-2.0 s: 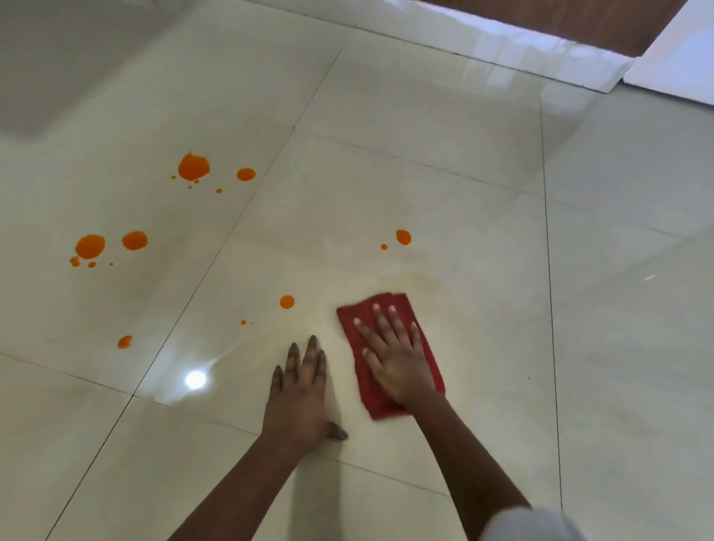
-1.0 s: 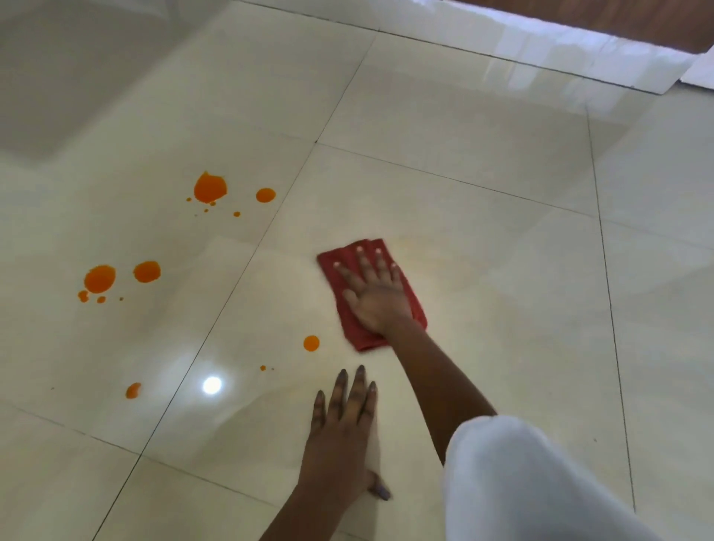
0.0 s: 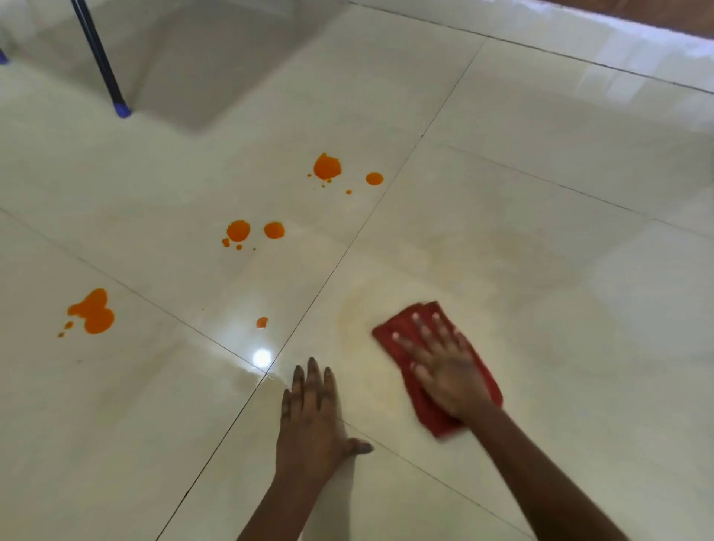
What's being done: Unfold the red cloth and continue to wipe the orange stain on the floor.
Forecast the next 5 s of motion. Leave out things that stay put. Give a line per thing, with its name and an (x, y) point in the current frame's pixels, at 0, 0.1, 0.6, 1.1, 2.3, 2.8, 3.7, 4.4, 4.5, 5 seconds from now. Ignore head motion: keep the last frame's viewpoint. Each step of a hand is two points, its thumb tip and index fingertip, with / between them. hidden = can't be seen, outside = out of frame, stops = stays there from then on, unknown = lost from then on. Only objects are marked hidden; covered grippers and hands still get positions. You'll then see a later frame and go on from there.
red cloth: (437, 368) (417, 323) (365, 352) (341, 410) (263, 338) (234, 347) (180, 396) (59, 399) (66, 421) outside
left hand: (381, 448)/(325, 374) (380, 447)/(324, 373) (373, 437)/(322, 364) (274, 492)/(214, 418) (238, 428)/(202, 369) (211, 439)/(190, 401) (93, 454)/(80, 438) (22, 513)/outside (19, 514)/outside (4, 530)/outside
right hand: (414, 362)/(400, 326) (392, 315)/(387, 283) (340, 352)/(324, 318) (312, 417)/(290, 383) (232, 337)/(232, 302) (231, 333)/(240, 314) (141, 407)/(133, 372) (10, 416)/(9, 391) (16, 441)/(20, 409) outside

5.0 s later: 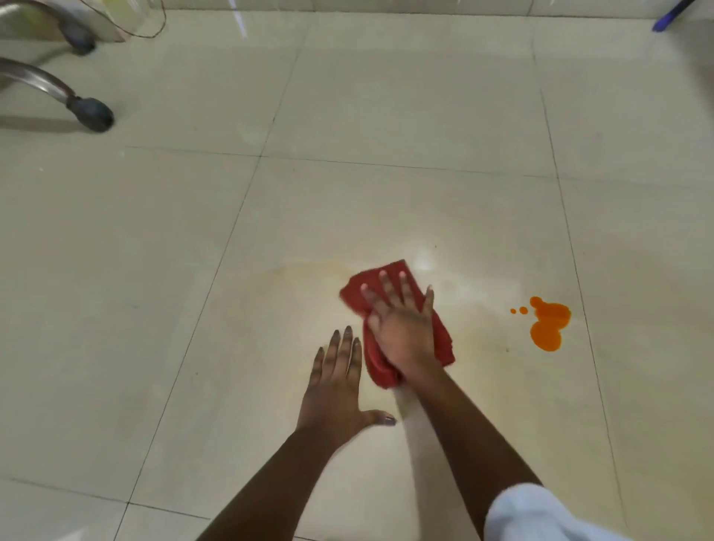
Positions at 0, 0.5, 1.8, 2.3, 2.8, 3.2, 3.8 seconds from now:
red cloth: (397, 323) (400, 362) (453, 317) (522, 320) (528, 358) (522, 342) (539, 376)
left hand: (396, 415)/(353, 331) (373, 416)/(330, 328) (414, 390)/(394, 301) (468, 405)/(459, 308) stops
right hand: (370, 307)/(368, 279) (373, 350)/(367, 319) (430, 293)/(442, 266) (501, 294)/(516, 268) (499, 336)/(503, 303) (497, 322)/(498, 292) (513, 348)/(513, 317)

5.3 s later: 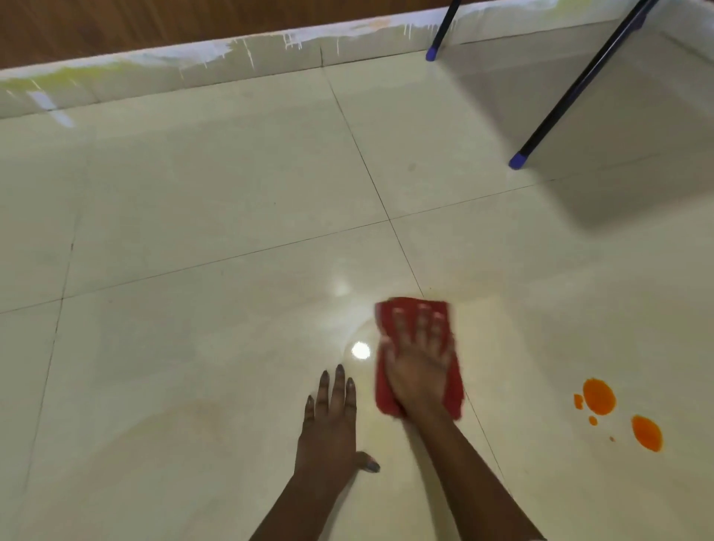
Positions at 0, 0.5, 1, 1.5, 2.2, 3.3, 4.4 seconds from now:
red cloth: (418, 358) (445, 397) (525, 489) (617, 493) (595, 387) (564, 474) outside
left hand: (385, 460)/(348, 372) (381, 454)/(347, 372) (458, 453)/(456, 364) (528, 471)/(509, 368) (534, 474)/(509, 365) (497, 458)/(480, 354) (623, 499)/(628, 398)
right hand: (391, 333)/(406, 304) (415, 386)/(411, 352) (495, 460)/(499, 426) (587, 458)/(590, 423) (571, 359)/(581, 333) (532, 458)/(523, 418) outside

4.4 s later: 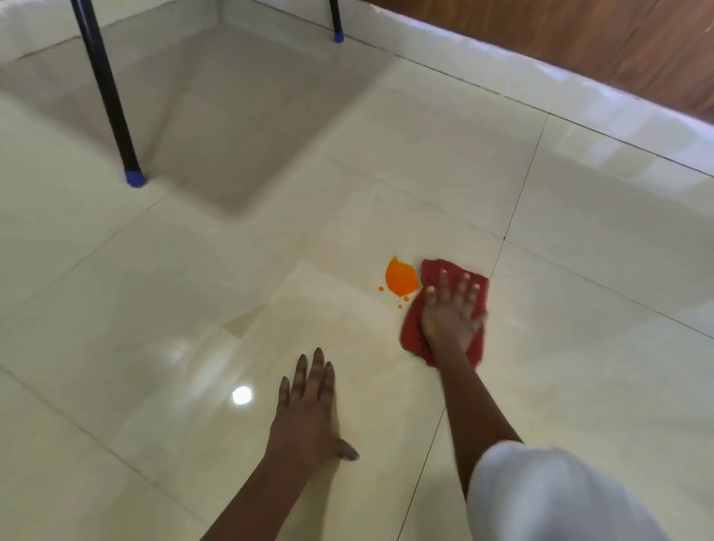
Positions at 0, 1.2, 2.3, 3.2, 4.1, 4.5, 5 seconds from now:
red cloth: (446, 313) (406, 357) (408, 299) (411, 377) (373, 383) (316, 297) (287, 359)
left hand: (359, 446)/(325, 353) (347, 417)/(308, 328) (345, 416)/(308, 328) (320, 442)/(277, 365) (290, 439)/(254, 360) (291, 436)/(256, 361) (284, 441)/(242, 364)
right hand: (431, 291)/(446, 272) (377, 337)/(378, 306) (381, 286)/(376, 264) (381, 355)/(384, 325) (335, 378)/(343, 341) (286, 299)/(288, 268) (253, 370)/(247, 334)

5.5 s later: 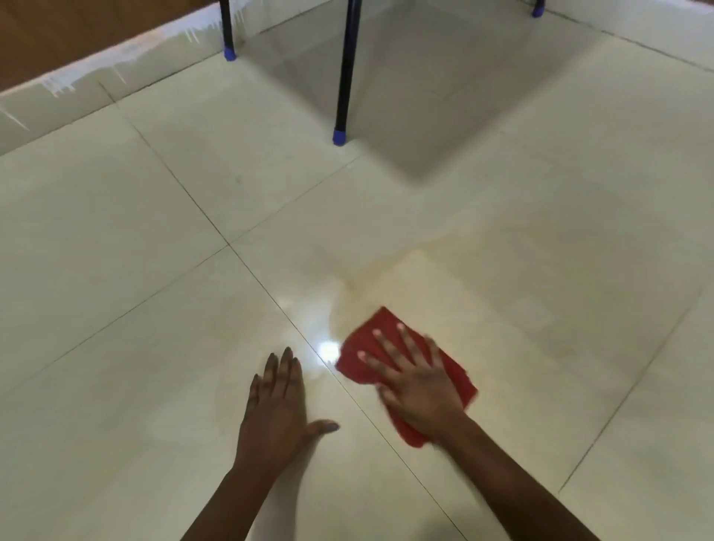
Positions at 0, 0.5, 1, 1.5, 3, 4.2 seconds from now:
red cloth: (404, 374) (380, 384) (289, 333) (282, 390) (560, 485) (356, 416)
left hand: (345, 412)/(294, 372) (280, 454)/(236, 394) (211, 510)/(164, 440) (227, 524)/(171, 445) (432, 504)/(415, 387) (288, 474)/(254, 384)
right hand: (379, 388)/(364, 355) (353, 399)/(338, 365) (260, 344)/(250, 316) (250, 414)/(237, 382) (520, 462)/(535, 422) (332, 436)/(317, 403)

